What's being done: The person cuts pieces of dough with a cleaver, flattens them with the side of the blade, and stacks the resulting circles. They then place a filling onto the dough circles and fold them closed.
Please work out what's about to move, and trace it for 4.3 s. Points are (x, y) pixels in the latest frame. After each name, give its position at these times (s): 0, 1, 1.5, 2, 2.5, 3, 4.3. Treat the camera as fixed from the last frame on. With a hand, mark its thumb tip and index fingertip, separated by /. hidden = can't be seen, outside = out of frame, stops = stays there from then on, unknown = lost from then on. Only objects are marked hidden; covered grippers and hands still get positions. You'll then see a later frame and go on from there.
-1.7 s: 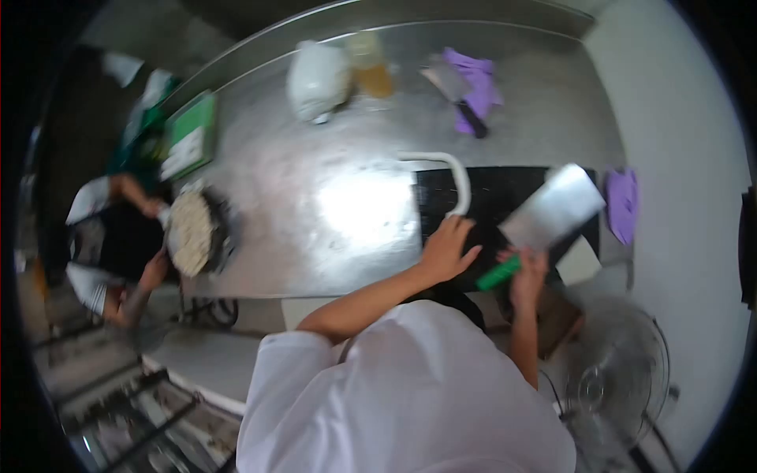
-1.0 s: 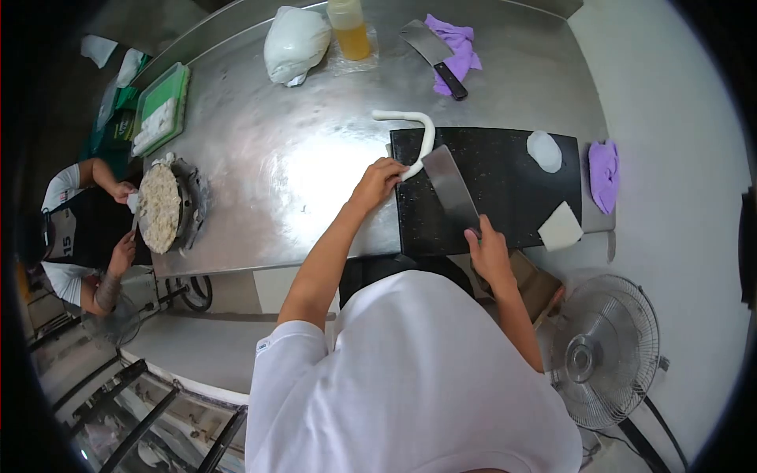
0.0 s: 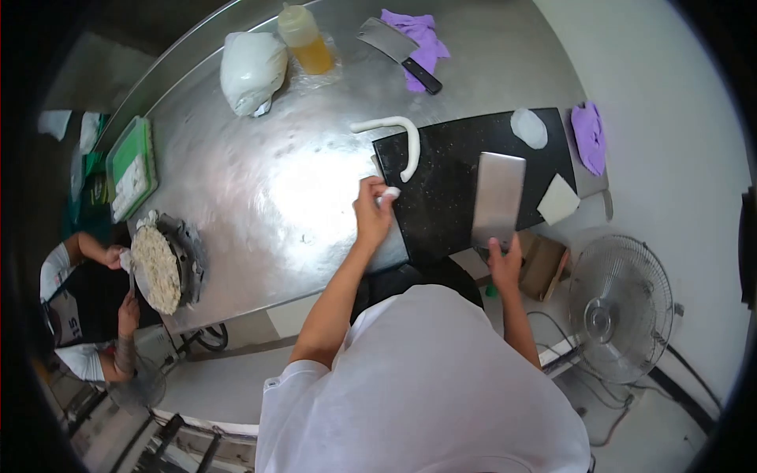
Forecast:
green-handled cleaver: (498, 205) (545, 268) (554, 221) (559, 217) (549, 263) (484, 326) (488, 207)
small white dough piece: (390, 194) (466, 225) stops
left hand: (388, 190)/(381, 177) (487, 211)/(489, 198) (503, 244)/(516, 201) (501, 245)/(503, 209) (509, 200)/(511, 176) (502, 222)/(507, 192) (502, 228)/(535, 207)
right hand: (489, 235)/(494, 230) (528, 283)/(528, 285) (558, 237)/(544, 241) (560, 224)/(547, 238) (538, 280)/(522, 290) (472, 328)/(462, 343) (469, 241)/(493, 239)

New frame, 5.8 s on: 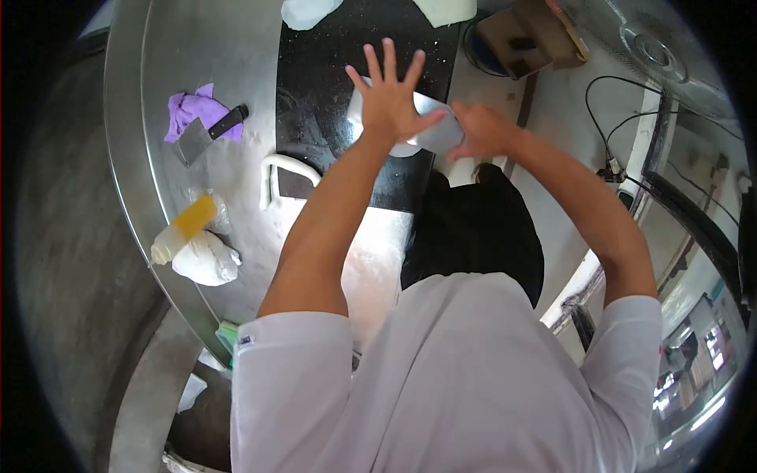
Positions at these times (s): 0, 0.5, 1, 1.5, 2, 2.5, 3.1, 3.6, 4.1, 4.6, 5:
green-handled cleaver: (408, 122) (417, 111) (413, 88) (415, 77) (416, 106) (409, 100) (436, 47) (467, 210) (423, 158) (421, 131) (415, 103)
small white dough piece: (402, 148) (402, 148) (402, 148) (402, 148) (402, 148) (402, 148) (402, 148) (399, 137) (392, 148) (343, 47) (308, 13)
left hand: (443, 107)/(422, 49) (455, 101)/(432, 42) (451, 77)/(418, 19) (449, 68)/(413, 10) (446, 106)/(442, 47) (440, 105)/(453, 47) (426, 61)/(415, 4) (408, 114)/(418, 110) (391, 131)/(396, 124) (345, 59)/(339, 37) (276, 29)/(262, 19)
right hand: (451, 159)/(453, 112) (459, 143)/(460, 100) (460, 118)/(459, 72) (459, 110)/(453, 64) (451, 146)/(454, 103) (434, 150)/(452, 110) (452, 54)/(457, 34) (480, 246)/(492, 226) (428, 176)/(434, 150) (458, 156)/(463, 133) (459, 119)/(453, 102)

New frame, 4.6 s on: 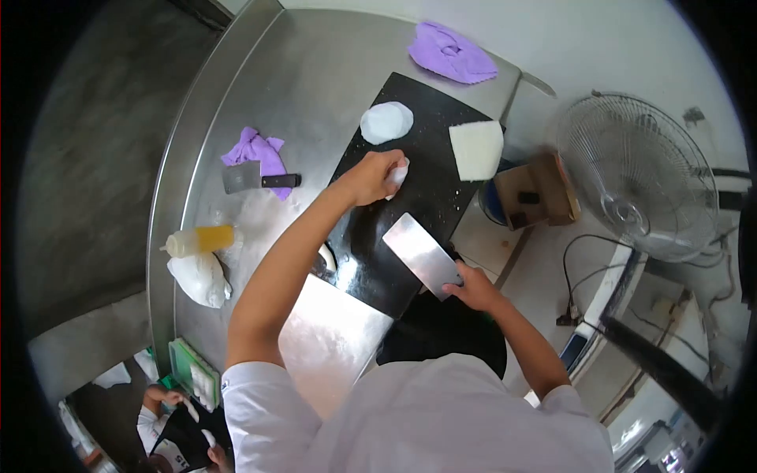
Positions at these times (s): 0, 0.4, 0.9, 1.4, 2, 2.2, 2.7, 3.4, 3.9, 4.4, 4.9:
green-handled cleaver: (423, 257) (427, 234) (370, 223) (335, 253) (465, 240) (491, 255) (508, 179) (490, 157) (503, 261) (409, 269) (412, 258)
long white dough rope: (325, 255) (325, 255) (325, 255) (285, 239) (299, 231) stops
small white dough piece: (397, 175) (381, 124) hidden hidden hidden hidden hidden hidden hidden hidden hidden
small white dough piece: hidden hidden hidden (313, 269) (393, 280) (403, 269) hidden hidden hidden hidden hidden
left hand: (395, 185)/(398, 167) (354, 130)/(348, 115) (315, 272)/(310, 261) (327, 268)/(320, 260) (400, 268)/(401, 265) (409, 260)/(405, 242) (443, 232)/(412, 202) (450, 256)/(432, 227) (441, 221)/(411, 188) (433, 258)/(415, 214) (442, 257)/(446, 207)
right hand: (445, 283)/(454, 267) (454, 256)/(454, 241) (408, 225)/(410, 214) (377, 247)/(371, 241) (467, 279)/(475, 268) (482, 290)/(491, 286) (514, 210)/(509, 209) (486, 183)/(491, 190) (496, 281)/(499, 288) (427, 296)/(441, 268) (420, 286)/(440, 257)

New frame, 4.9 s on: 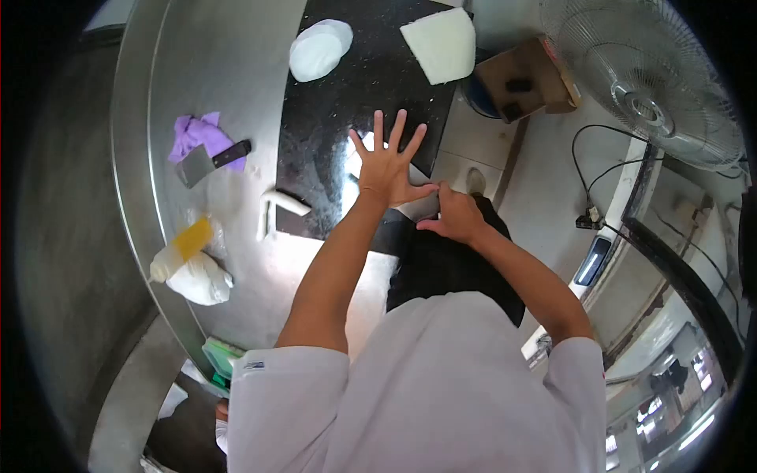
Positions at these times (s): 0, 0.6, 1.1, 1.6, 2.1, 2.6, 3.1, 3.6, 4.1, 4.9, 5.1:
green-handled cleaver: (400, 187) (417, 172) (411, 158) (404, 146) (411, 163) (413, 144) (401, 140) (403, 141) (433, 147) (411, 200) (417, 230)
small white dough piece: hidden (410, 194) (410, 194) (410, 194) (410, 194) (410, 194) (410, 194) (410, 194) (399, 199) (377, 226) (340, 222)
left hand: (434, 178)/(423, 118) (448, 172)/(438, 114) (447, 150)/(421, 94) (437, 134)/(403, 76) (447, 156)/(416, 96) (449, 133)/(414, 75) (432, 145)/(438, 86) (432, 147)/(436, 88) (398, 179)/(430, 166) (379, 198)/(385, 187) (344, 202)/(348, 186)
right hand: (418, 216)/(433, 177) (439, 212)/(455, 174) (445, 185)/(449, 138) (443, 179)/(440, 132) (451, 194)/(449, 151) (452, 172)/(449, 126) (430, 185)/(441, 140) (436, 185)/(447, 139) (453, 194)/(457, 162) (420, 221)/(426, 194) (441, 260)/(446, 232)

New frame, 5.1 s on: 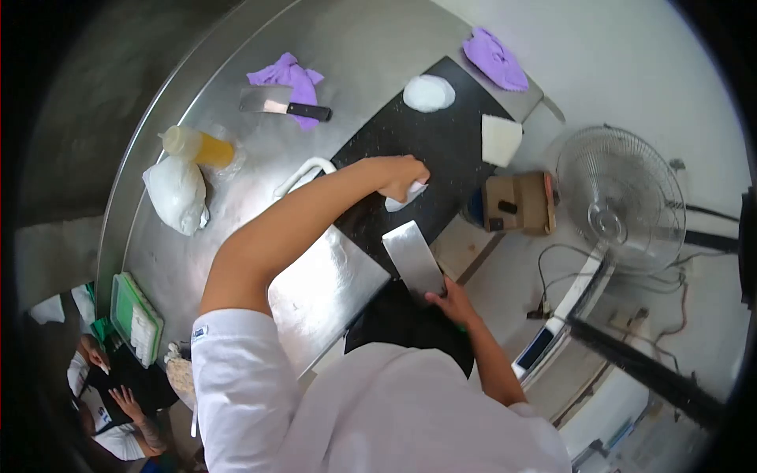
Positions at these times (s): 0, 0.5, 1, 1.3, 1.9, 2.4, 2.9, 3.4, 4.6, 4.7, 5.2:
green-handled cleaver: (415, 261) (452, 215) (470, 192) (474, 190) (472, 184) (456, 173) (444, 174) (443, 170) (364, 183) (401, 171) (498, 239)
small white dough piece: (405, 196) (437, 106) hidden hidden hidden hidden hidden hidden hidden hidden hidden
stack of round dough wrappers: (428, 93) (428, 93) (429, 99) (426, 97) (436, 97) (376, 173) (142, 315) (136, 327) stops
small white dough piece: hidden hidden hidden hidden hidden hidden hidden hidden (317, 209) (326, 218) (417, 223)
left hand: (399, 193)/(408, 185) (426, 110)/(426, 98) (427, 97)/(424, 72) (422, 87)/(421, 77) (439, 86)/(435, 80) (369, 177)/(355, 170) (129, 343)/(140, 344) (309, 222)/(291, 220) (321, 206)/(320, 208) (329, 215)/(330, 217) (415, 217)/(419, 198)
right hand: (426, 294)/(437, 274) (475, 234)/(471, 225) (491, 207)/(486, 202) (492, 205)/(488, 202) (492, 203)/(489, 200) (468, 199)/(469, 198) (444, 199)/(452, 199) (456, 204)/(457, 196) (394, 198)/(391, 178) (418, 199)/(422, 184) (484, 269)/(494, 266)

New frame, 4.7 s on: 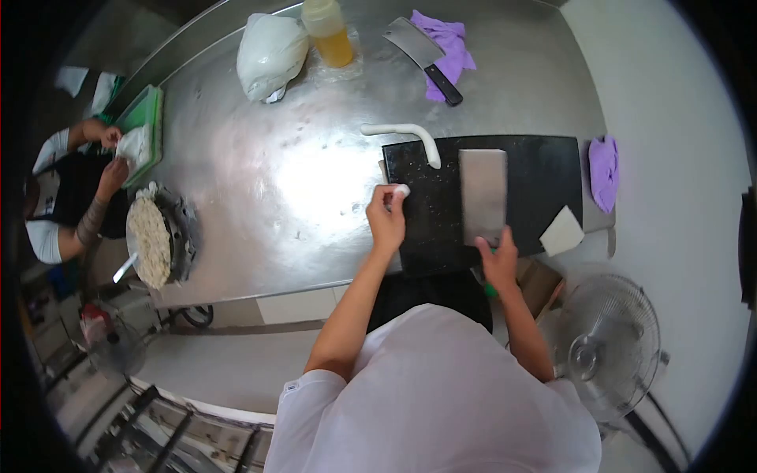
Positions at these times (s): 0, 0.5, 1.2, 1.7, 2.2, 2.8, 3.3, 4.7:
green-handled cleaver: (484, 201) (505, 308) (586, 284) (548, 247) (507, 325) (448, 245) (466, 243) (476, 244)
small white dough piece: (401, 190) (457, 249) hidden hidden (456, 253) stops
left hand: (399, 187)/(397, 188) (461, 243)/(476, 230) (498, 259)/(506, 213) (497, 268)/(500, 234) (533, 226)/(531, 192) (471, 263)/(492, 220) (473, 265)/(509, 238) (485, 267)/(524, 242)
right hand: (480, 234)/(491, 224) (478, 323)/(486, 326) (570, 288)/(568, 278) (543, 253)/(541, 260) (493, 331)/(483, 338) (449, 279)/(469, 271) (446, 280)/(472, 271) (459, 279)/(482, 273)

